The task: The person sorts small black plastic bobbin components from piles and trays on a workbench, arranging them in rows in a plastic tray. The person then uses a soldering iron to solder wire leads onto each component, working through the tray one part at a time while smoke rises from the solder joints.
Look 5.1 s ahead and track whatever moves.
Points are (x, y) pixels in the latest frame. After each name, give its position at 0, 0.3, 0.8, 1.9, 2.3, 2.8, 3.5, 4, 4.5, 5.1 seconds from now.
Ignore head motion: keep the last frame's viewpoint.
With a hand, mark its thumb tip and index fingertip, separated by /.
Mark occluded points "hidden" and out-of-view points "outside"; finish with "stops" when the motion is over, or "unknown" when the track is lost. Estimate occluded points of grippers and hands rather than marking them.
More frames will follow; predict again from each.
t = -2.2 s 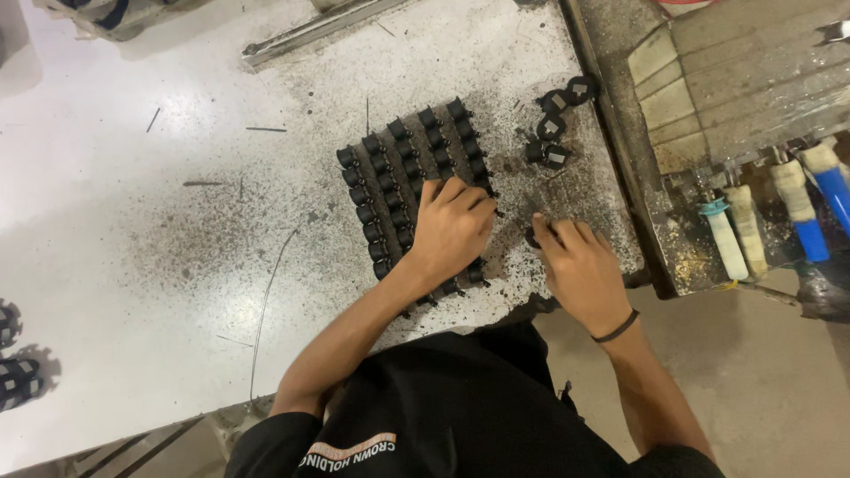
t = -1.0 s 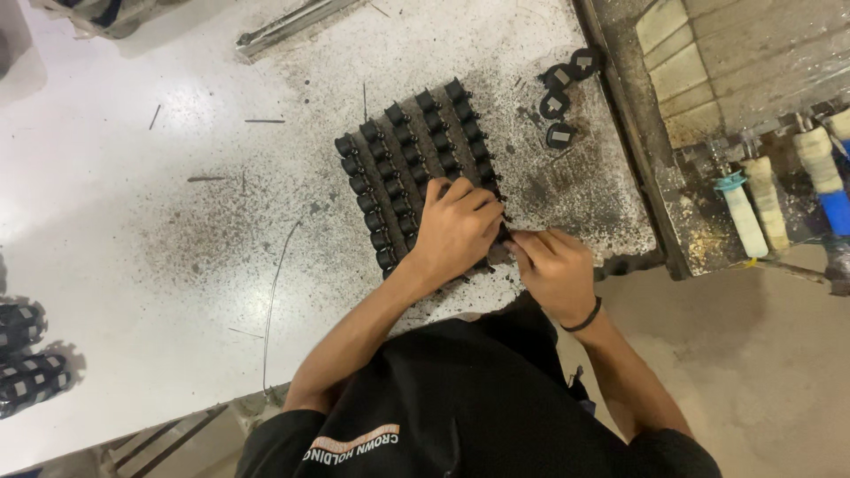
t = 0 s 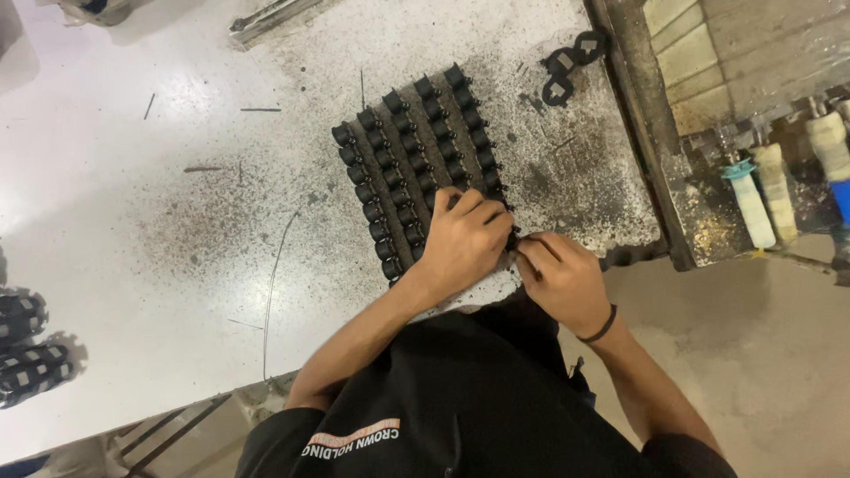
blue-handled soldering iron: (845, 113) (845, 113) (845, 113) (845, 113) (845, 113) outside (338, 300) (558, 294) (543, 289) (505, 278)
thin solder wire: (270, 289) (270, 289) (272, 314) (272, 314) (372, 324) (546, 341) (462, 302) (412, 278) (421, 290) (428, 293)
black plastic bobbin: (588, 46) (586, 42) hidden (590, 79) stops
black plastic bobbin: (559, 62) (559, 62) (570, 51) (559, 83) stops
left hand: (505, 236)/(505, 228) (477, 231)/(480, 219) (306, 215)/(303, 203) (298, 216)/(300, 208) (339, 294)/(341, 277) (536, 342)/(549, 336) (564, 240)/(575, 231) (493, 259)/(507, 240) (502, 267)/(510, 248) (520, 271)/(525, 253)
right hand: (519, 250)/(524, 243) (540, 105)/(560, 60) (558, 76)/(551, 48) (718, 136)/(724, 113) (833, 156)/outside outside (537, 301)/(554, 273) (649, 305)/(649, 281) (632, 309)/(633, 294) (615, 305)/(628, 286)

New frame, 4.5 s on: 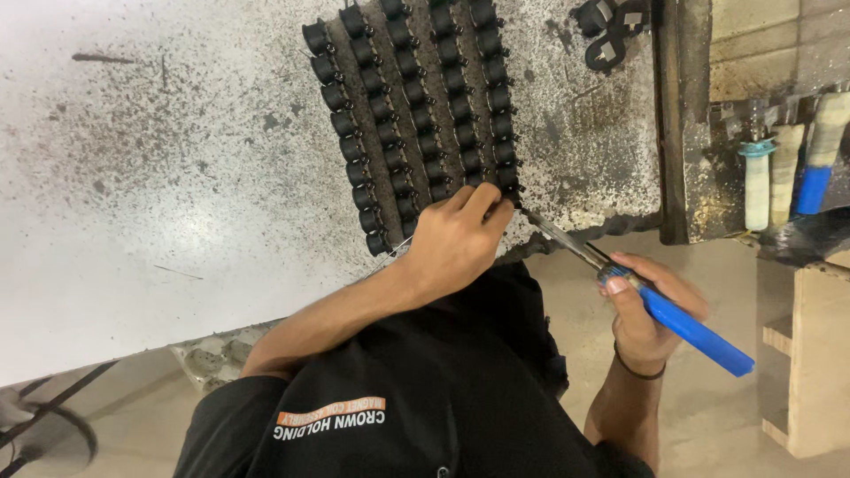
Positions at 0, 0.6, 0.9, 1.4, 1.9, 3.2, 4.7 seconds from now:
blue-handled soldering iron: (632, 289) (635, 288) (650, 286) (649, 273) (638, 259) (626, 231) (652, 188)
thin solder wire: (402, 246) (409, 250) (398, 251) (411, 242) (408, 239) hidden (365, 277)
left hand: (492, 225)/(504, 205) (509, 231)/(518, 212) (497, 223)/(508, 199) (502, 224)/(511, 195) (499, 208)/(511, 189) (500, 193)/(512, 171) (485, 130)/(507, 99)
right hand: (617, 279)/(618, 263) (607, 275)/(620, 256) (629, 273)/(637, 255) (649, 269)/(648, 249) (636, 252)/(632, 237) (607, 215)/(618, 200) (653, 169)/(644, 155)

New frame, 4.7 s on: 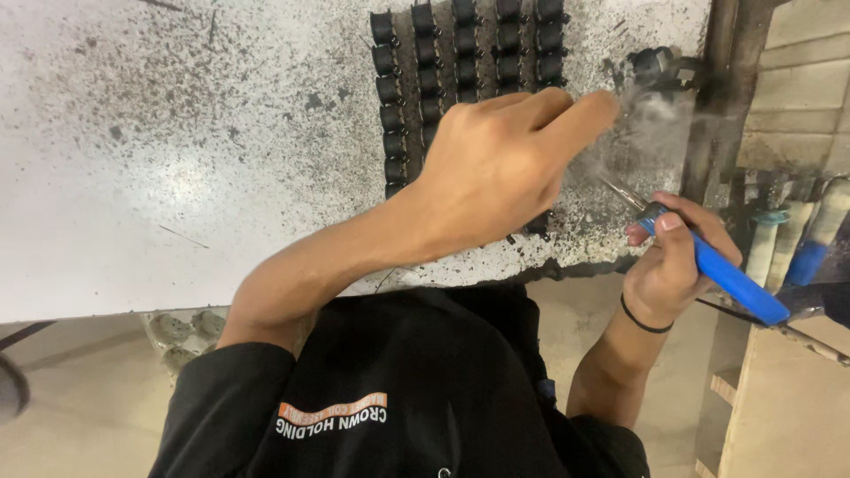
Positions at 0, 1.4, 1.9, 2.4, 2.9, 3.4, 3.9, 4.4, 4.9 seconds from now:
blue-handled soldering iron: (680, 239) (684, 199) (665, 181) (691, 167) (688, 151) (713, 145) (700, 120) (694, 106) (712, 80)
thin solder wire: (388, 276) (376, 274) (397, 248) (373, 270) (371, 272) (370, 268) (368, 265) (373, 263) (388, 232)
left hand: (533, 154)/(564, 130) (527, 106)/(541, 96) (537, 131)/(554, 107) (583, 16)/outside (536, 96)/(550, 82) (573, 7)/outside (531, 59)/(541, 54) (543, 69)/(556, 46) unknown
right hand: (674, 219)/(667, 204) (675, 183)/(674, 164) (636, 169)/(651, 150) (685, 151)/(688, 133) (660, 131)/(662, 116) (708, 117)/(696, 101) (689, 101)/(686, 83) (667, 84)/(670, 67) (701, 53)/(699, 41)

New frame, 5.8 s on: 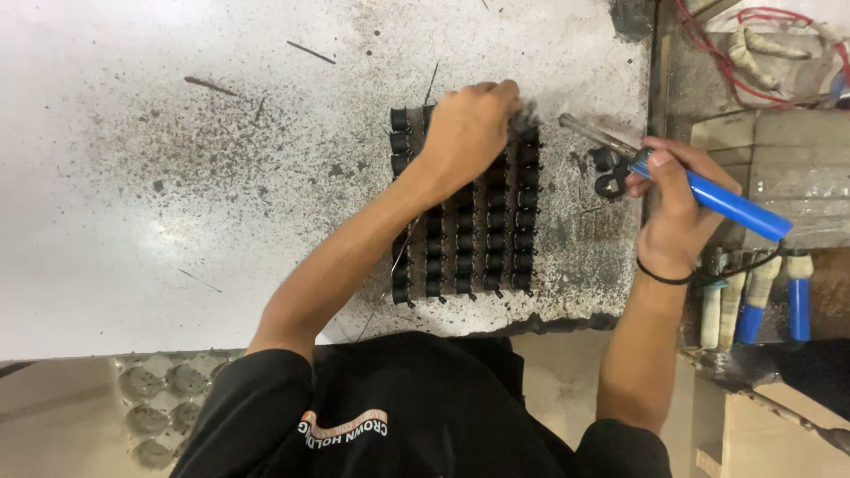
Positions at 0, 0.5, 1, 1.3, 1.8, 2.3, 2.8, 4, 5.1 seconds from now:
blue-handled soldering iron: (672, 177) (615, 170) (610, 157) (616, 188) (612, 192) (633, 196) (611, 224) (609, 246) (607, 274)
thin solder wire: (400, 255) (378, 295) (387, 285) (366, 308) (371, 307) (366, 312) (360, 315) (357, 326) (468, 234)
left hand: (498, 108)/(504, 106) (484, 127)/(495, 117) (495, 130)/(505, 115) (482, 127)/(490, 118) (489, 149)/(498, 139) (488, 134)/(490, 130) (486, 169)/(495, 164) (485, 193)/(495, 186) (491, 220)/(497, 212)
right hand: (651, 153)/(647, 140) (600, 149)/(597, 136) (587, 144)/(589, 132) (606, 166)/(604, 153) (598, 173)/(595, 159) (611, 174)/(612, 158) (597, 206)/(597, 192) (594, 229)/(593, 214) (590, 255)/(591, 239)

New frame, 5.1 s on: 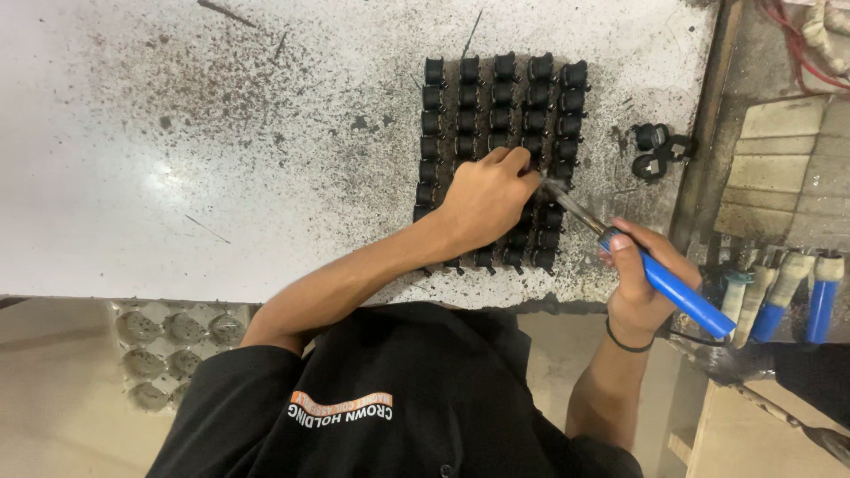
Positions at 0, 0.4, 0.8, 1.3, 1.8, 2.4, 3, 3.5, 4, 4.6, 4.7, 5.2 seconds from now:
blue-handled soldering iron: (635, 259) (647, 266) (630, 292) (621, 280) (625, 315) (612, 309) (612, 308) (620, 337) (614, 333) (609, 359) (603, 363) (601, 365)
thin solder wire: (491, 205) (536, 174) (534, 204) (542, 194) (532, 223) hidden hidden (523, 242) (520, 250) (517, 259) (516, 261) hidden
left hand: (515, 192)/(523, 185) (516, 187)/(519, 178) (507, 212)/(519, 201) (514, 213)/(525, 201) (507, 229)/(519, 219) (508, 234)/(513, 228) (515, 234)/(527, 221) (496, 254)/(509, 236) (503, 262)/(512, 251) (489, 265)/(510, 246) (486, 271)/(510, 254) (493, 280)/(506, 268)
right hand: (619, 238)/(621, 221) (627, 246)/(633, 227) (619, 277)/(621, 258) (602, 262)/(611, 247) (617, 298)/(615, 279) (595, 288)/(605, 275) (589, 281)/(601, 266) (611, 324)/(613, 304) (597, 315)/(603, 298) (601, 342)/(600, 324) (594, 348)/(594, 332) (586, 345)/(592, 328)

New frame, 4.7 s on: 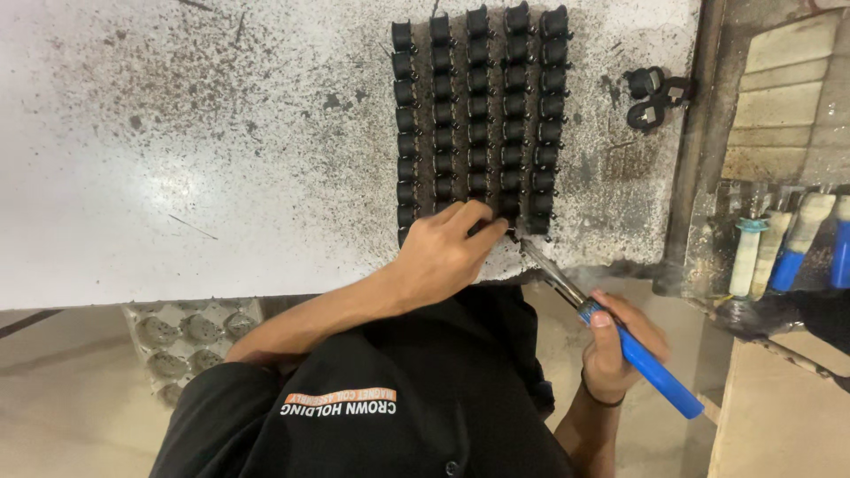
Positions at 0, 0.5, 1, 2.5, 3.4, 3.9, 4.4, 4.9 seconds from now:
blue-handled soldering iron: (611, 328) (608, 330) (622, 339) (561, 334) (576, 307) (601, 288) (596, 275) (578, 278)
thin solder wire: (511, 230) hidden hidden hidden hidden hidden (492, 195) hidden
left hand: (481, 243)/(504, 223) (490, 252)/(502, 238) (476, 253)/(494, 233) (463, 260)/(480, 239) (465, 241)/(479, 218) (454, 244)/(474, 220) (466, 218)/(479, 195) (474, 224)/(487, 199)
right hand: (601, 312)/(600, 296) (591, 310)/(598, 292) (602, 312)/(610, 294) (543, 310)/(552, 296) (555, 284)/(564, 266) (591, 268)/(589, 253) (584, 256)/(586, 240) (553, 251)/(564, 237)

